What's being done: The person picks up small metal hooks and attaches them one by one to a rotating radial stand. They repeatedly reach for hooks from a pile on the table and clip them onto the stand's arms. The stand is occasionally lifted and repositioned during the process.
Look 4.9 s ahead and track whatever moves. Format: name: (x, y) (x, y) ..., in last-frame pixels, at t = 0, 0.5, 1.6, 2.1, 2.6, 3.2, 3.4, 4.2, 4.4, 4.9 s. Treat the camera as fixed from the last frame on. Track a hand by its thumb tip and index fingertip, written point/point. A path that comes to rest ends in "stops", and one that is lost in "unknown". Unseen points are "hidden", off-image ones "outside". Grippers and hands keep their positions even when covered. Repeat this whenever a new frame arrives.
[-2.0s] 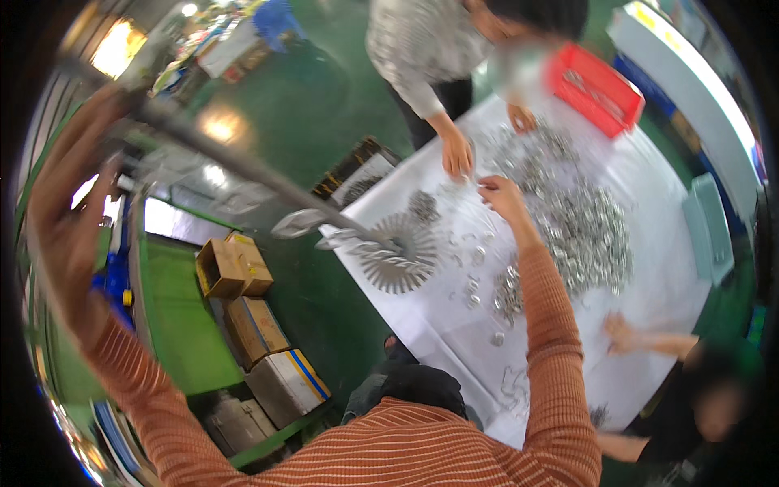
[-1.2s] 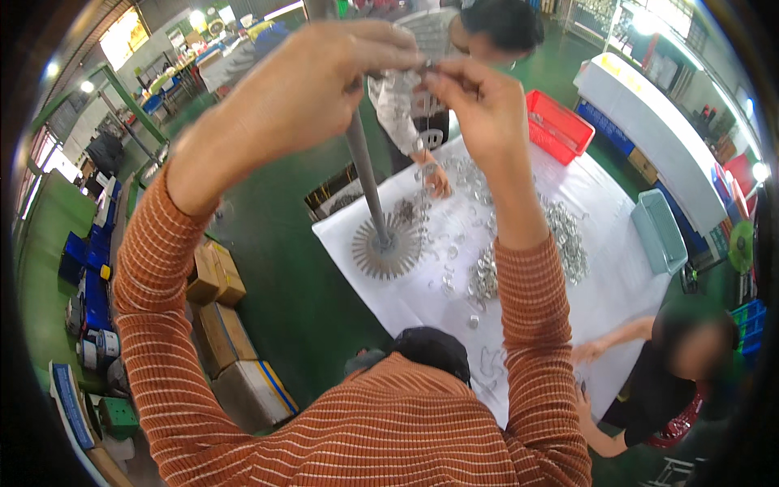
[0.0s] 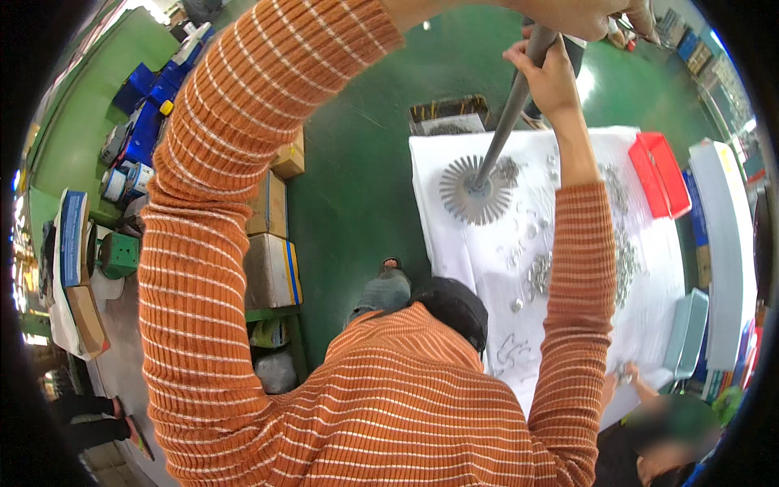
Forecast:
bare metal stand with radial discs: (512, 110) (355, 58) (269, 22) (399, 104) stops
light blue flat packet: hidden hidden hidden (474, 192) (471, 194) (454, 181) stops
pile of dark wire hooks: (550, 422) (550, 422) (550, 422) (550, 422) (550, 422) (550, 422) (550, 422) (542, 419) (547, 412) (533, 378)
heap of silver buckles: (615, 262) (615, 262) (615, 262) (615, 262) (615, 262) (630, 296) (624, 297) (591, 275) stops
left hand: outside/(640, 25) outside outside (264, 13)/(255, 13) (475, 220)/(495, 203) (535, 296)/(558, 269) (551, 290)/(573, 266) (564, 401)/(574, 402) (557, 409)/(567, 416) (552, 358)/(562, 372)
right hand: (505, 48)/(524, 27) (321, 22)/(328, 7) (364, 65)/(368, 55) (430, 227)/(433, 224) (452, 303)/(455, 301) (487, 347)/(501, 371) (509, 364)/(518, 388) (549, 431)/(552, 436) (552, 416)/(557, 422) (504, 384)/(516, 405)

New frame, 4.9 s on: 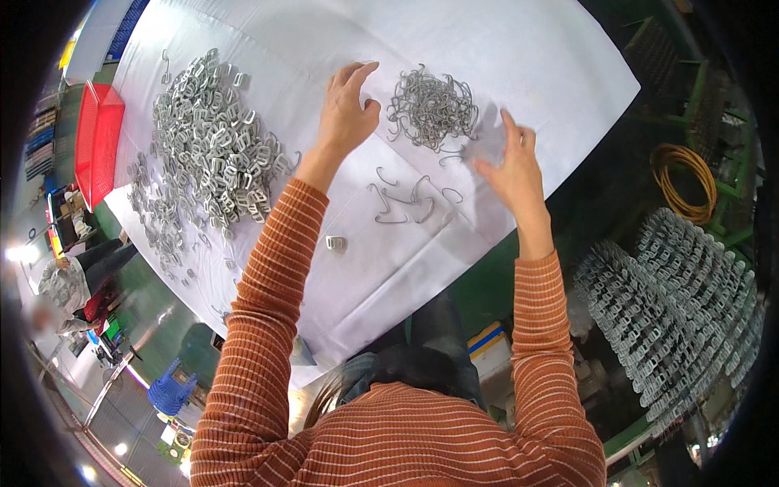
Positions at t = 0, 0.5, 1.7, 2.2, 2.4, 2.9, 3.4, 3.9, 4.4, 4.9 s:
pile of dark wire hooks: (432, 107) (408, 141) (376, 204) stops
single silver buckle: (336, 243) (336, 243) (333, 243) (316, 268) (314, 277) (312, 285) (319, 275) hidden hidden hidden
white table cloth: (268, 207) (268, 207) (268, 207) (268, 207) (268, 207) (268, 207) (268, 207) (268, 207) (275, 227) (282, 223)
left hand: (374, 99)/(385, 60) (391, 149)/(408, 119) (346, 245)/(331, 235) (334, 261)/(320, 249) (328, 272)/(320, 261) (324, 278)/(319, 270) (323, 253)/(328, 248) (377, 139)/(379, 128) (367, 146)/(366, 144) (356, 158)/(356, 157)
right hand: (472, 161)/(498, 110) (407, 165)/(417, 124) (438, 15)/outside (369, 120)/(361, 106) (343, 92)/(348, 83) (403, 130)/(392, 115) (426, 152)/(409, 137) (411, 196)/(406, 180) (426, 160)/(428, 150) (413, 151)/(417, 145)

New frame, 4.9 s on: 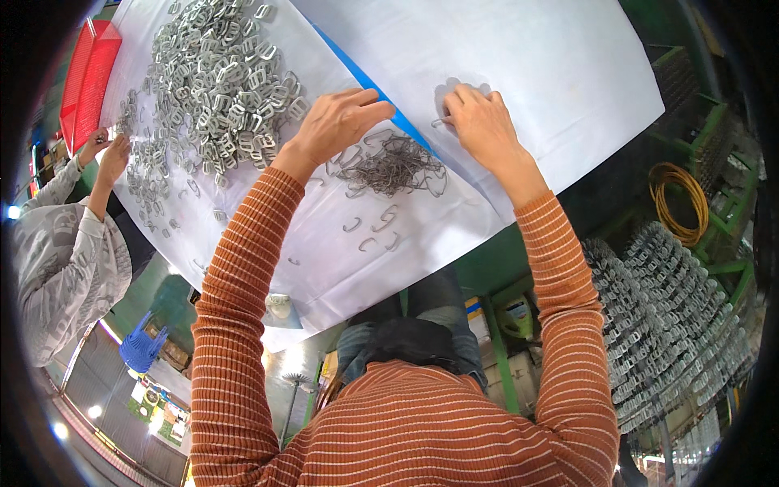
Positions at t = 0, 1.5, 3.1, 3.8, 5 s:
light blue flat packet: (281, 310) (281, 310) (298, 336) (308, 355) (277, 298)
pile of dark wire hooks: (392, 166) (332, 227) (365, 185) (249, 256) hidden
small clump of dark wire hooks: (220, 278) (220, 278) (220, 278) (225, 298) hidden
left hand: (383, 115)/(383, 113) (240, 301)/(230, 301) (296, 344)/(296, 339) (309, 361)/(313, 357) (269, 298)/(271, 289)
right hand: (443, 118)/(448, 112) (310, 226)/(291, 207) (417, 159)/(431, 126) (232, 294)/(222, 285) (328, 313)/(320, 303)

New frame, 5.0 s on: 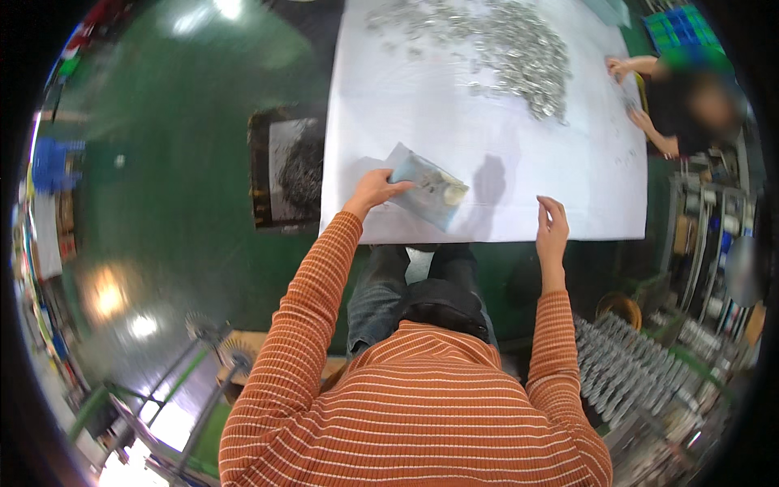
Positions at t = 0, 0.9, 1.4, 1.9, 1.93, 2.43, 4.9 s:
radial stand loaded with metal buckles: (605, 377) (605, 377) (605, 377) (596, 377) (597, 376) (583, 392) hidden
light blue flat packet: (426, 186) (452, 196) stops
left hand: (407, 181)/(393, 182) (533, 170)/(528, 164) (525, 139)/(521, 130) (525, 150)/(518, 136) (525, 155)/(519, 141) (514, 179)/(510, 167) outside
right hand: (543, 206)/(539, 198) (618, 293)/(619, 285) (652, 364)/(656, 361) (653, 419)/(653, 421) (654, 418)/(654, 419) (640, 439)/(638, 437) unknown

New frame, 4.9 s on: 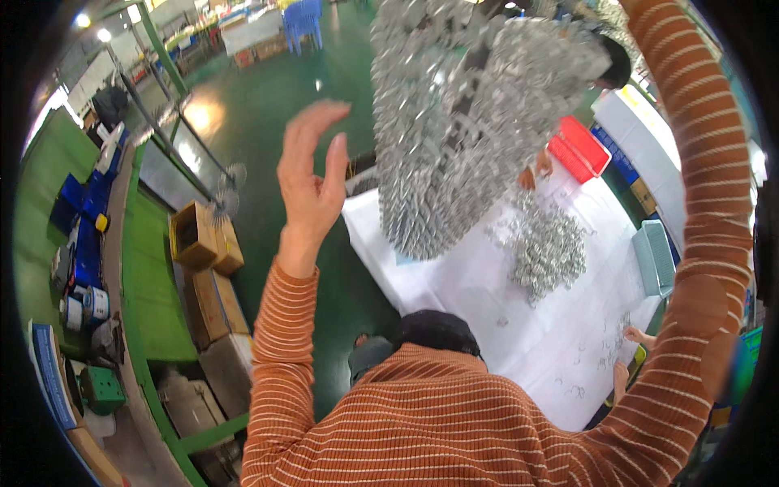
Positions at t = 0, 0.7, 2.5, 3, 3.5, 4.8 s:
radial stand loaded with metal buckles: (469, 122) (453, 114) hidden hidden (413, 108) (421, 106)
left hand: (338, 138)/(342, 113) (518, 30)/(561, 1) unknown

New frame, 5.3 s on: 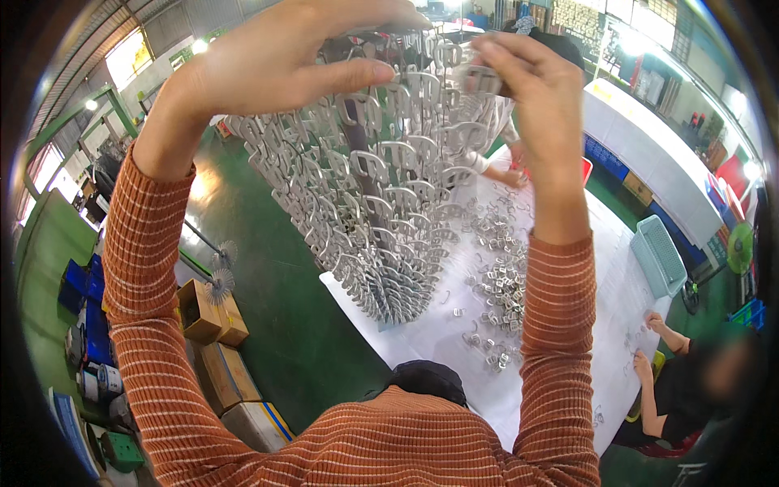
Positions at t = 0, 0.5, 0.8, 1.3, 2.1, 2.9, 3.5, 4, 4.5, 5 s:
radial stand loaded with metal buckles: (363, 189) (353, 184) (349, 187) (340, 193) (342, 195) (346, 195) (362, 192) (367, 204) (349, 207) (357, 204)
string of hooked silver buckles: hidden hidden (428, 155) (481, 180) hidden hidden hidden hidden hidden hidden
left hand: (379, 81)/(415, 21) (383, 64)/(422, 14) (367, 74)/(410, 19) (399, 73)/(414, 8) (366, 78)/(400, 17) (420, 59)/(406, 1) (423, 73)/(443, 25) (434, 70)/(449, 23) (430, 73)/(419, 10) (406, 85)/(439, 27)
right hand: (487, 46)/(474, 43) (511, 74)/(504, 60) (429, 40)/(421, 38) (523, 60)/(512, 51) (422, 44)/(409, 40) (565, 118)/(566, 108) (449, 45)/(440, 38) (497, 55)/(484, 52) (536, 99)/(534, 84) (452, 46)/(442, 38)

